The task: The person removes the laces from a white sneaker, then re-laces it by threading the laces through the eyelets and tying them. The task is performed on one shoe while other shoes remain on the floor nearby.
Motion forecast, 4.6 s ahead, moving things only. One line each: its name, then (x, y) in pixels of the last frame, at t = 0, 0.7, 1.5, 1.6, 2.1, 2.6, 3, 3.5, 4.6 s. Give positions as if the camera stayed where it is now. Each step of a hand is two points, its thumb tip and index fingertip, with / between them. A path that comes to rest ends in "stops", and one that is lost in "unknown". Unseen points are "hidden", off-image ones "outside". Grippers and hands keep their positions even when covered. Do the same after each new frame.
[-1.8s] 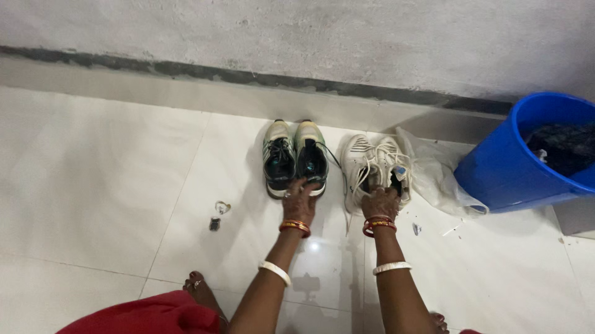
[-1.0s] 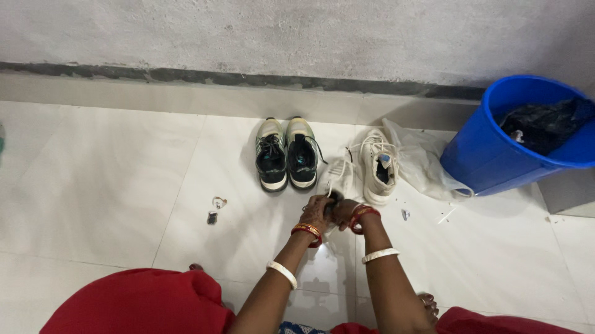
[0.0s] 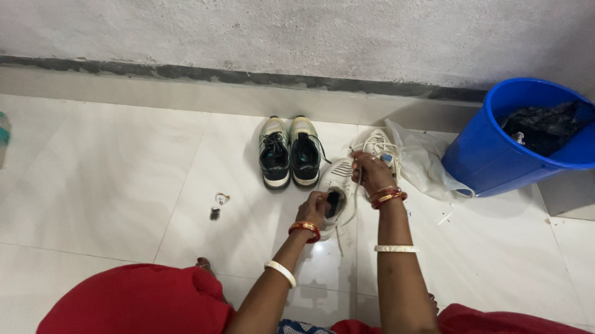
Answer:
white shoelace: (354, 199) (348, 174) (340, 198) (331, 208) (325, 193) (292, 208) (296, 206) (348, 225) (345, 233)
left hand: (325, 201)/(325, 195) (341, 155)/(348, 160) (287, 210)/(280, 215) (291, 207)/(281, 205) (320, 159)/(331, 165) (350, 179)/(350, 189) (344, 191)/(341, 195) (338, 188)/(345, 197) (331, 193)/(341, 193)
right hand: (358, 155)/(351, 157) (357, 170)/(347, 154) (419, 153)/(412, 150) (401, 152)/(390, 149) (332, 211)/(336, 218) (345, 172)/(341, 175) (374, 167)/(370, 164) (367, 179)/(363, 176) (357, 187)/(357, 183)

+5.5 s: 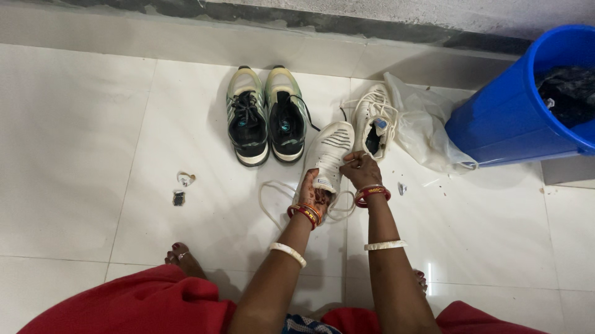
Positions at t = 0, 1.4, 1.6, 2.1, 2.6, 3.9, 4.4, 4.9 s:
white sneaker: (326, 165) (326, 166) (326, 166) (327, 166) (325, 166) (329, 169) (329, 167) (327, 179)
white shoelace: (331, 216) (330, 216) (330, 216) (330, 216) (329, 215) (340, 209) (351, 136) (323, 159)
left hand: (315, 168)/(327, 168) (314, 167)/(326, 169) (314, 167)/(325, 169) (316, 168)/(329, 170) (312, 168)/(321, 169) (333, 158)/(333, 181) (317, 193)/(317, 182) (312, 130)/(319, 133)
right hand: (342, 170)/(349, 161) (341, 171)/(344, 166) (342, 167)/(342, 164) (340, 169)/(348, 160) (334, 170)/(344, 161) (371, 158)/(368, 152) (396, 98)/(399, 90) (339, 154)/(334, 144)

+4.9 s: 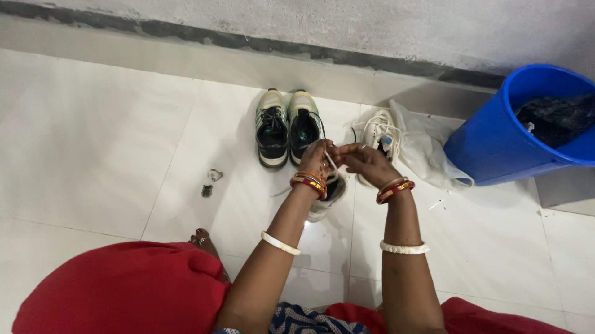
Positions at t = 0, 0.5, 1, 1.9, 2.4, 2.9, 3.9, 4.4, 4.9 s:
white sneaker: (329, 193) (329, 193) (329, 193) (329, 193) (329, 193) (333, 177) (334, 178) (335, 176) (329, 181)
white shoelace: (331, 165) (320, 170) (330, 185) (344, 194) (343, 200) (285, 194) (284, 196) (283, 194) (280, 194)
left hand: (323, 141)/(329, 144) (260, 138)/(261, 144) (266, 164)/(266, 168) (340, 168)/(345, 165) (348, 170)/(341, 174) (338, 171)/(339, 181) (320, 177)/(333, 179) (329, 179)/(337, 183) (343, 179)/(342, 192)
right hand: (345, 159)/(340, 152) (381, 172)/(371, 169) (405, 181)/(404, 177) (360, 163)/(365, 140) (361, 170)/(358, 172) (357, 178)/(356, 178) (348, 180)/(350, 185) (349, 181)/(350, 182) (346, 186)/(349, 188)

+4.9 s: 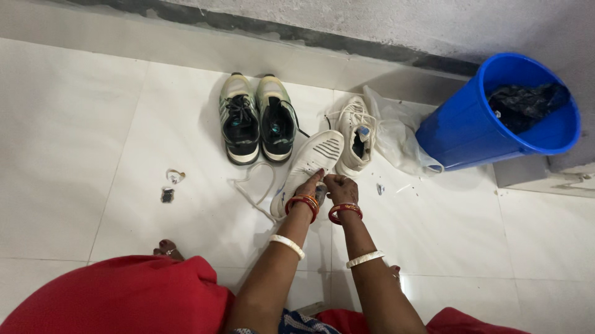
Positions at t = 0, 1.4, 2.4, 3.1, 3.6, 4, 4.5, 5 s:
white shoelace: (257, 189) (258, 193) (256, 190) (255, 191) (256, 192) (340, 167) (273, 194) (275, 193)
left hand: (320, 170)/(320, 182) (317, 174)/(317, 181) (320, 177)/(318, 190) (312, 176)/(309, 189) (312, 172)/(310, 187) (304, 172)/(310, 184) (305, 172)/(311, 182) (311, 175)/(318, 190)
right hand: (325, 177)/(327, 179) (328, 176)/(329, 166) (328, 175)/(331, 173) (324, 178)/(327, 174) (367, 147)/(367, 146) (444, 131)/(429, 142) (333, 161)/(330, 157) (327, 166)/(329, 160)

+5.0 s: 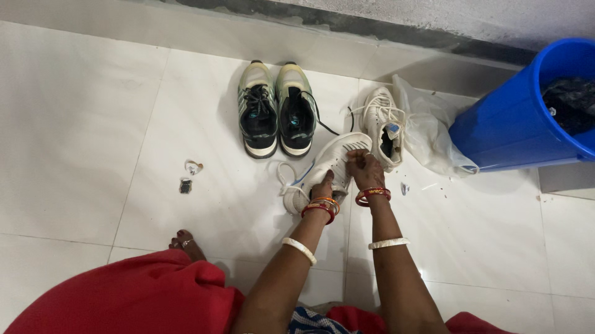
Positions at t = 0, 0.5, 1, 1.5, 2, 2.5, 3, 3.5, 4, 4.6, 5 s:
left hand: (330, 170)/(336, 185) (332, 171)/(340, 188) (330, 166)/(337, 182) (332, 167)/(336, 177) (333, 170)/(339, 179) (334, 171)/(337, 185) (333, 171)/(338, 190) (331, 173)/(335, 189) (332, 175)/(333, 189) (338, 185)/(333, 175) (337, 186)/(334, 175)
right hand: (347, 162)/(350, 156) (346, 159)/(349, 152) (345, 163)/(352, 159) (342, 165)/(349, 159) (342, 165)/(344, 159) (338, 170)/(339, 166) stops

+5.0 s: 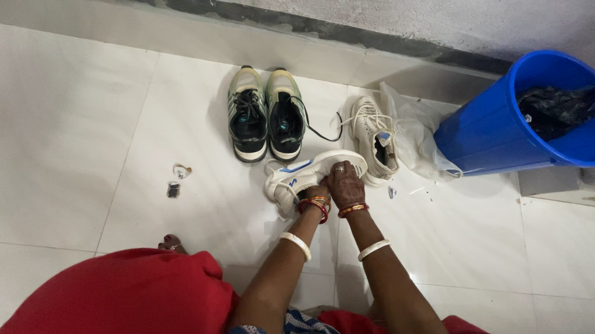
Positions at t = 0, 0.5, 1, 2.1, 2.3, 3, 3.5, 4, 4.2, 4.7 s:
white sneaker: (314, 176) (314, 176) (318, 169) (324, 177) (327, 174) (326, 170) (330, 169) (318, 176) (319, 178) (326, 181)
white shoelace: (284, 188) (282, 185) (350, 154) (280, 177) (284, 176) (282, 172) (286, 176) (281, 174) (283, 174) (370, 146)
left hand: (329, 189)/(327, 179) (328, 195)/(328, 191) (330, 171)/(322, 182) (311, 162)/(316, 167) (316, 162)/(322, 166) (316, 182)/(313, 180) (332, 176)/(320, 177) (329, 172)/(324, 183) (330, 180)/(324, 192) (325, 173)/(325, 186)
right hand: (331, 175)/(336, 170) (330, 174)/(333, 166) (439, 127)/(437, 129) (338, 157)/(337, 153) (342, 147)/(343, 145) (349, 147)/(350, 146) (348, 145)/(348, 145) (353, 152)/(353, 151) (366, 140)/(367, 137) (423, 95)/(422, 93)

